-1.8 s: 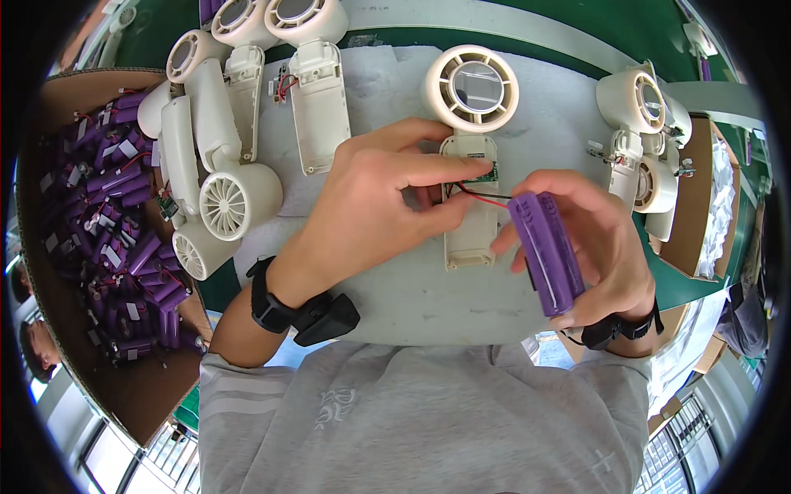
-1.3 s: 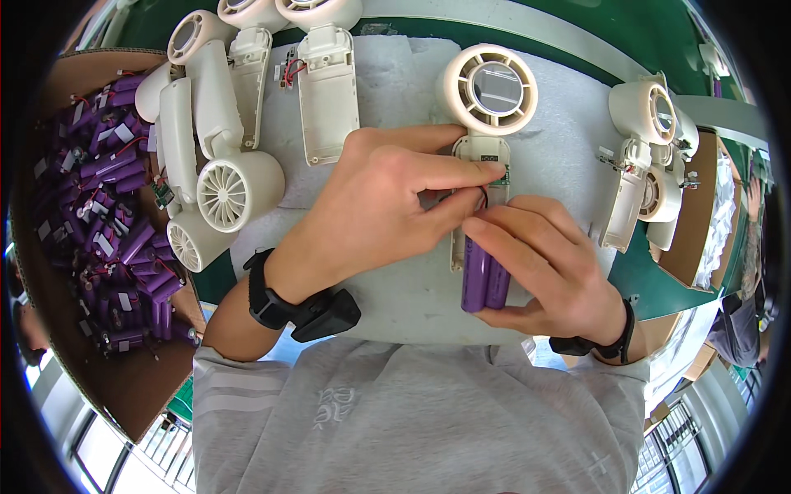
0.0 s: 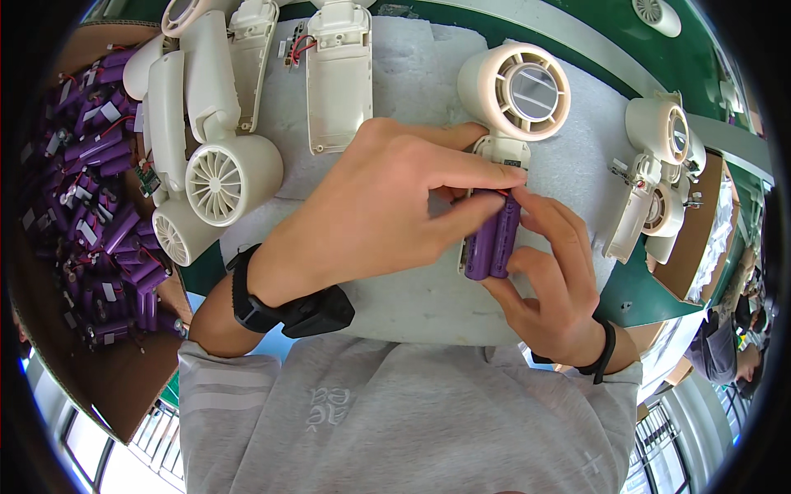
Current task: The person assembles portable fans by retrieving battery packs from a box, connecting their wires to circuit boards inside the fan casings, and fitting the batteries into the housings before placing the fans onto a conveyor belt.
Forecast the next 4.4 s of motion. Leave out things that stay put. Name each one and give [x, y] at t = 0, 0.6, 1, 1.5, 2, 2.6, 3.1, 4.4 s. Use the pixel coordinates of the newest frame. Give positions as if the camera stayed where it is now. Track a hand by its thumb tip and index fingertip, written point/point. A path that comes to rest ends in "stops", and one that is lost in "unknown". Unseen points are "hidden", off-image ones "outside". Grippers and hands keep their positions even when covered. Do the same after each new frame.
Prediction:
white handheld fan: [504, 151] [515, 142] [506, 130] [522, 123] [530, 121] [687, 21] stops
purple battery pack: [492, 236] [503, 214] [501, 196] [513, 189] [520, 183] [688, 35] stops
white handheld fan: [654, 12] [654, 12] [654, 12] [654, 12] [654, 12] [654, 12] [697, 47] [310, 310]
left hand: [480, 208]/[516, 174] [459, 244]/[490, 188] [458, 311]/[497, 250] [439, 315]/[475, 256] [424, 309]/[461, 257] [435, 278]/[434, 146] [327, 354]/[332, 321] [286, 363]/[286, 349]
right hand: [485, 266]/[514, 258] [478, 270]/[488, 234] [472, 317]/[485, 262] [452, 326]/[457, 265] [442, 327]/[440, 275] unknown

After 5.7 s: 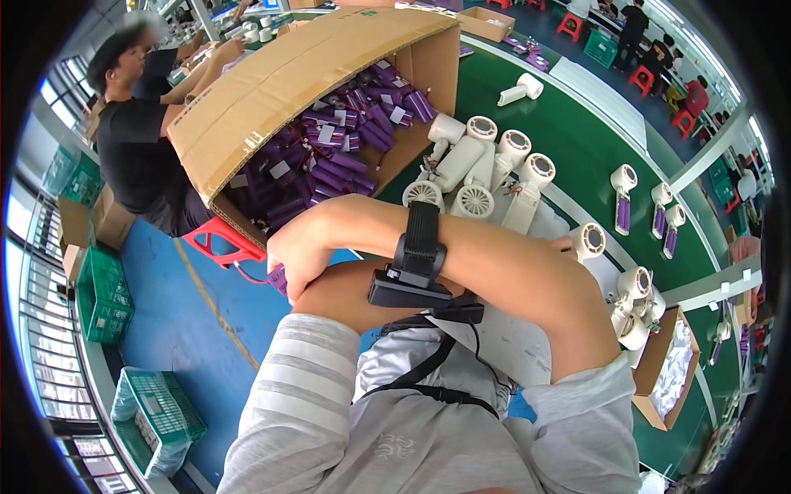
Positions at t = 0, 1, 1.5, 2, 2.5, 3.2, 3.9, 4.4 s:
white handheld fan: [581, 245] [600, 251] [580, 250] [576, 233] [575, 232] [572, 232] stops
purple battery pack: [279, 279] [384, 210] [609, 257] [582, 248] [579, 249] [591, 241] [584, 246] [583, 250]
left hand: [540, 277]/[549, 270] [574, 286]/[588, 273] [569, 256]/[575, 249] [565, 237]/[573, 226] [563, 234]/[571, 231] [556, 238]/[563, 232] [561, 235]/[568, 228] [555, 238]/[568, 230]
right hand: [296, 311]/[297, 295] [378, 252]/[411, 240] [593, 253]/[595, 253] [572, 246]/[577, 235] [570, 247]/[574, 238] [577, 245]/[583, 239] [569, 248]/[570, 237] [568, 248]/[569, 240]

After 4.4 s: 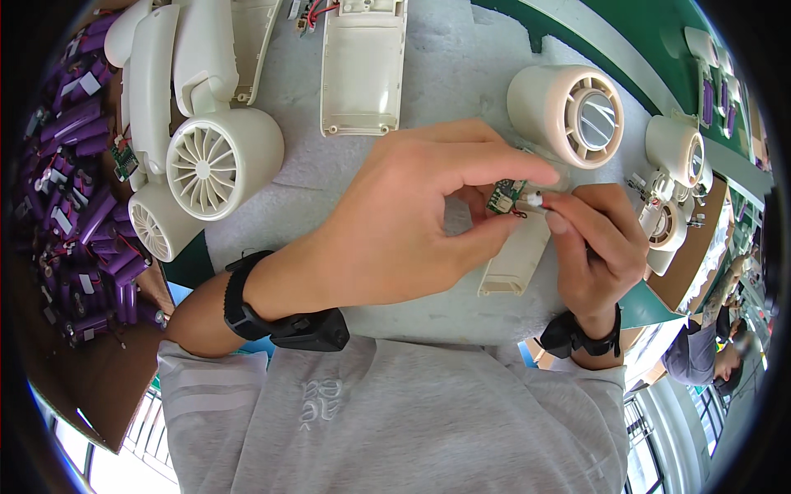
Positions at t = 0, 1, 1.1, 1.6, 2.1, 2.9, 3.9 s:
white handheld fan: [541, 173] [526, 183] [527, 184] [530, 183] [525, 183] [520, 196] [530, 197]
purple battery pack: [593, 251] [589, 247] [591, 247] [579, 258] [584, 233] [587, 231] [597, 234]
left hand: [492, 217]/[543, 183] [476, 219]/[516, 183] [479, 218]/[520, 186] [471, 218]/[540, 191] [478, 212]/[524, 179] [473, 221]/[509, 208] [481, 232]/[533, 198]
right hand: [542, 218]/[547, 196] [526, 222]/[533, 219] [526, 224]/[532, 221] [519, 232]/[526, 223] [522, 214]/[551, 185] [510, 222]/[539, 190] [534, 227]/[548, 207]

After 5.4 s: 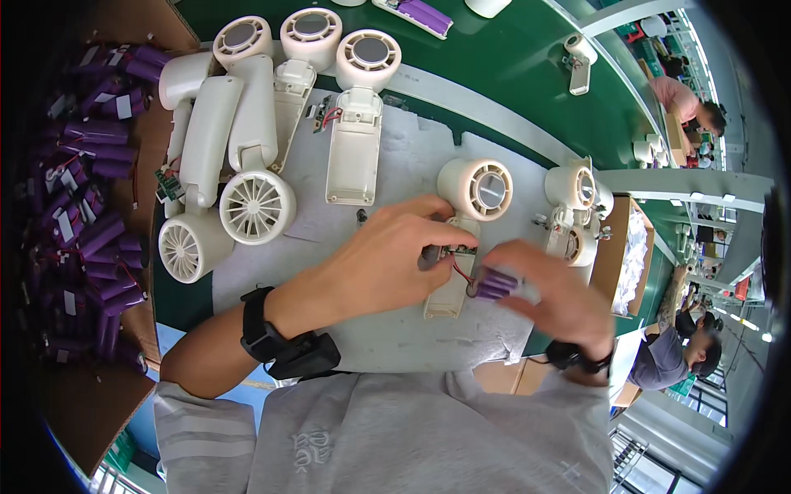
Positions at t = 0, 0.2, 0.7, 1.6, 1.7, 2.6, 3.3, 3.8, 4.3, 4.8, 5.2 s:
white handheld fan: [463, 232] [455, 239] [383, 273] [374, 294] [390, 273] [459, 215] [459, 214] [460, 220] [458, 216] [494, 204] [510, 198]
purple battery pack: [497, 285] [490, 281] [490, 281] [490, 281] [490, 281] [490, 249] [485, 249] [487, 250] [490, 249] [539, 244] [545, 265]
white handheld fan: [578, 63] [578, 63] [571, 44] [156, 162] stops
left hand: [440, 251]/[469, 239] [434, 260]/[458, 247] [371, 304]/[395, 289] [360, 316]/[385, 301] [376, 297]/[400, 284] [440, 240]/[467, 224] [437, 235]/[465, 222] [438, 241]/[466, 227] [438, 241]/[465, 225] [472, 234]/[501, 215] [484, 231]/[518, 214]
right hand: [498, 303]/[491, 269] [595, 82]/[598, 67] [623, 54]/[609, 45] [151, 269]/[110, 225] [285, 259]/[233, 187] [503, 248]/[508, 231] [502, 257]/[504, 249] [501, 264]/[504, 257] [523, 257]/[523, 248] [592, 252]/[603, 224] [536, 272]/[540, 220]

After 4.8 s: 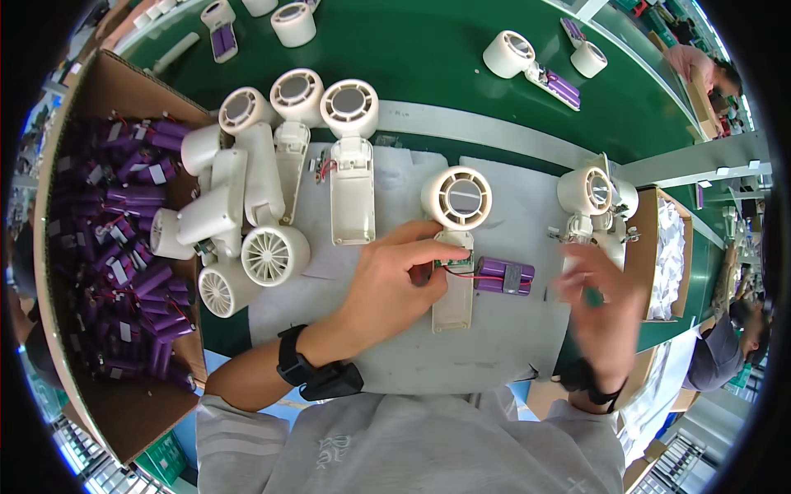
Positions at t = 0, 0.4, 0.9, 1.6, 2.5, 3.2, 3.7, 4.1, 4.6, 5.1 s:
white handheld fan: [455, 242] [459, 239] [456, 237] [454, 241] [456, 240] [463, 242] [469, 245] [466, 242] [473, 242] [477, 244]
purple battery pack: [504, 277] [512, 296] [509, 301] [474, 311] [463, 294] [454, 290] [451, 286] [452, 290] [455, 297] [459, 299]
left hand: [437, 272]/[461, 253] [445, 269]/[475, 251] [458, 266]/[479, 240] [454, 264]/[468, 238] [446, 262]/[458, 240] [435, 258]/[449, 239] [429, 269]/[441, 236] [427, 283]/[440, 245] [422, 291]/[434, 255] [419, 289]/[432, 256]
right hand: [573, 277]/[583, 246] [506, 304]/[496, 255] [521, 325]/[484, 255] [481, 333]/[466, 290] [463, 316]/[467, 281] [451, 313]/[454, 274] [446, 294]/[452, 274] [446, 303]/[447, 265] [434, 310]/[440, 283] [438, 312]/[443, 288]

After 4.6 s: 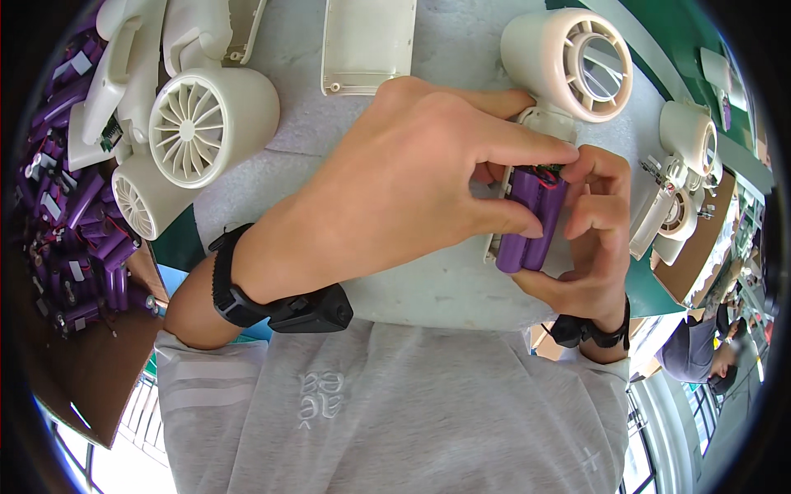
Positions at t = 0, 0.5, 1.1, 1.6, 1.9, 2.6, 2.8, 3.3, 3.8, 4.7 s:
white handheld fan: [548, 130] [550, 134] [557, 129] [553, 130] [554, 126] [549, 144] [550, 150] hidden hidden hidden
left hand: [507, 217]/[555, 153] [496, 208]/[543, 151] [484, 233]/[528, 184] [483, 205]/[530, 163] [509, 205]/[555, 152] [524, 357]/[621, 289] [528, 386]/[641, 339] unknown
right hand: [510, 250]/[559, 221] [508, 246]/[548, 222] [504, 268]/[540, 240] [490, 272]/[530, 219] [511, 264]/[535, 204] [510, 377]/[589, 356] [497, 384]/[577, 384] unknown

